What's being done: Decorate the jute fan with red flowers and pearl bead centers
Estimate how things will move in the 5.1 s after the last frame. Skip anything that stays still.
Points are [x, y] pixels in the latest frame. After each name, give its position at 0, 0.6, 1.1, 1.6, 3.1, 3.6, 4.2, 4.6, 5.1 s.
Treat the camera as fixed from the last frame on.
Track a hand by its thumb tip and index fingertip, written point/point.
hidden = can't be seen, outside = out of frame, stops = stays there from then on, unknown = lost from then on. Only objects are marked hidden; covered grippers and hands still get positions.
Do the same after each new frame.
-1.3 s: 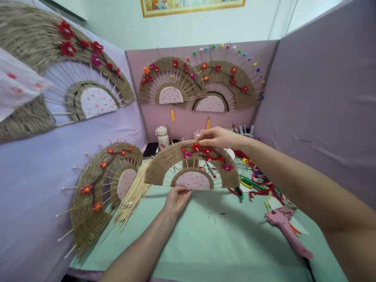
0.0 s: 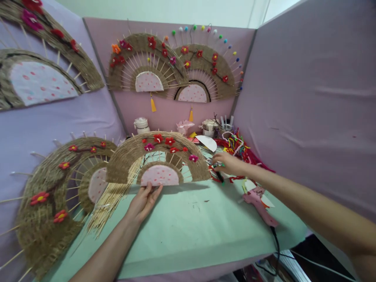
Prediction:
jute fan with red and magenta flowers: [159, 159] [163, 159] [180, 158] [176, 162] [172, 164] [172, 164] [174, 162] stops
red and green handled cutters: [216, 173] [217, 163] hidden hidden hidden hidden hidden hidden hidden
left hand: [150, 184]/[149, 182] [152, 185]/[152, 181] [170, 181]/[169, 179] [169, 180]/[172, 178] [196, 252]/[197, 248] [133, 192]/[132, 190] [134, 170]/[133, 164] [137, 169]/[137, 167] [124, 148]/[122, 146]
right hand: [212, 166]/[213, 164] [214, 166]/[212, 162] [193, 131]/[190, 133] [185, 138]/[181, 140] [182, 200]/[178, 204] [196, 185]/[197, 184] [217, 161]/[219, 158] [217, 158]/[217, 158] [212, 114]/[211, 112]

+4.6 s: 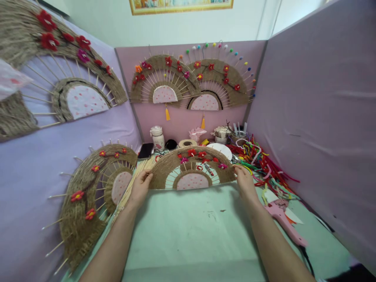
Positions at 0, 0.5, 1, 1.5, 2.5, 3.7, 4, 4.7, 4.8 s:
pink dotted fabric piece: [197, 134] [197, 134] [197, 134] [205, 119] [208, 144] stops
clear plastic cup of pearls: hidden [194, 141] [194, 141] [194, 140] [192, 106] [199, 213] [202, 218] stops
pink hot glue gun: [282, 219] [282, 219] [282, 219] [282, 219] [282, 219] [311, 228] [325, 185] [252, 190] [252, 190]
left hand: [154, 174]/[154, 172] [144, 154]/[142, 152] [182, 135]/[187, 132] [190, 138]/[191, 137] [173, 95]/[172, 97] [191, 225]/[194, 218] [183, 234]/[186, 218] [201, 216]/[204, 221] [199, 218]/[202, 223]
right hand: [232, 165]/[232, 165] [226, 122]/[225, 120] [193, 131]/[193, 131] [209, 111]/[209, 112] [224, 134]/[224, 134] [319, 240]/[309, 227] [324, 194]/[289, 190] [263, 194]/[241, 202] [263, 196]/[241, 203]

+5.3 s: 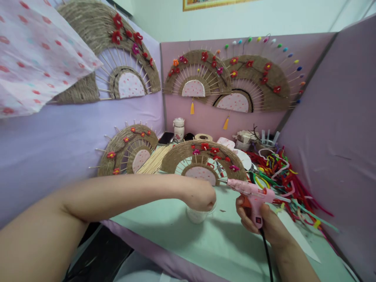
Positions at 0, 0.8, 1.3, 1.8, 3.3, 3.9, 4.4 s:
pink hot glue gun: [254, 197] [197, 216] [168, 212] [174, 217] [170, 219] stops
small pearl bead: hidden [163, 189] [157, 194] stops
left hand: [209, 203]/[204, 211] [162, 189]/[161, 187] [155, 193]/[155, 192] [155, 193]/[157, 194] [157, 193]/[159, 196] stops
right hand: [263, 205]/[238, 204] [213, 238]/[200, 205] [168, 230]/[169, 232] [175, 233]/[173, 237] [175, 232]/[171, 232] [173, 231]/[173, 240] [173, 231]/[172, 240]

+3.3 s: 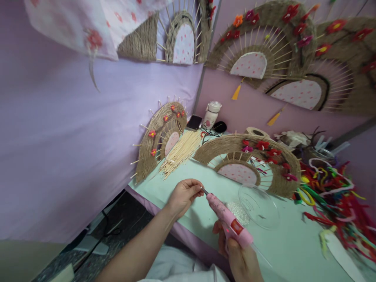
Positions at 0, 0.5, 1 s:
right hand: [226, 232]/[212, 226] [226, 232]/[217, 236] [225, 232]/[216, 236]

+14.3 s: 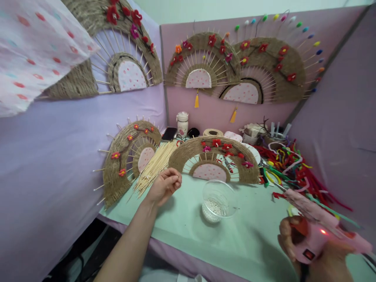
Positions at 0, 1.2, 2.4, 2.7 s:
pink hot glue gun: hidden [218, 227] [208, 224] [208, 226]
small pearl bead: [179, 179] [182, 185] [184, 190] [183, 191]
left hand: [179, 177]/[177, 177] [181, 185]/[179, 182] [183, 189]/[183, 191] [183, 190]/[183, 192]

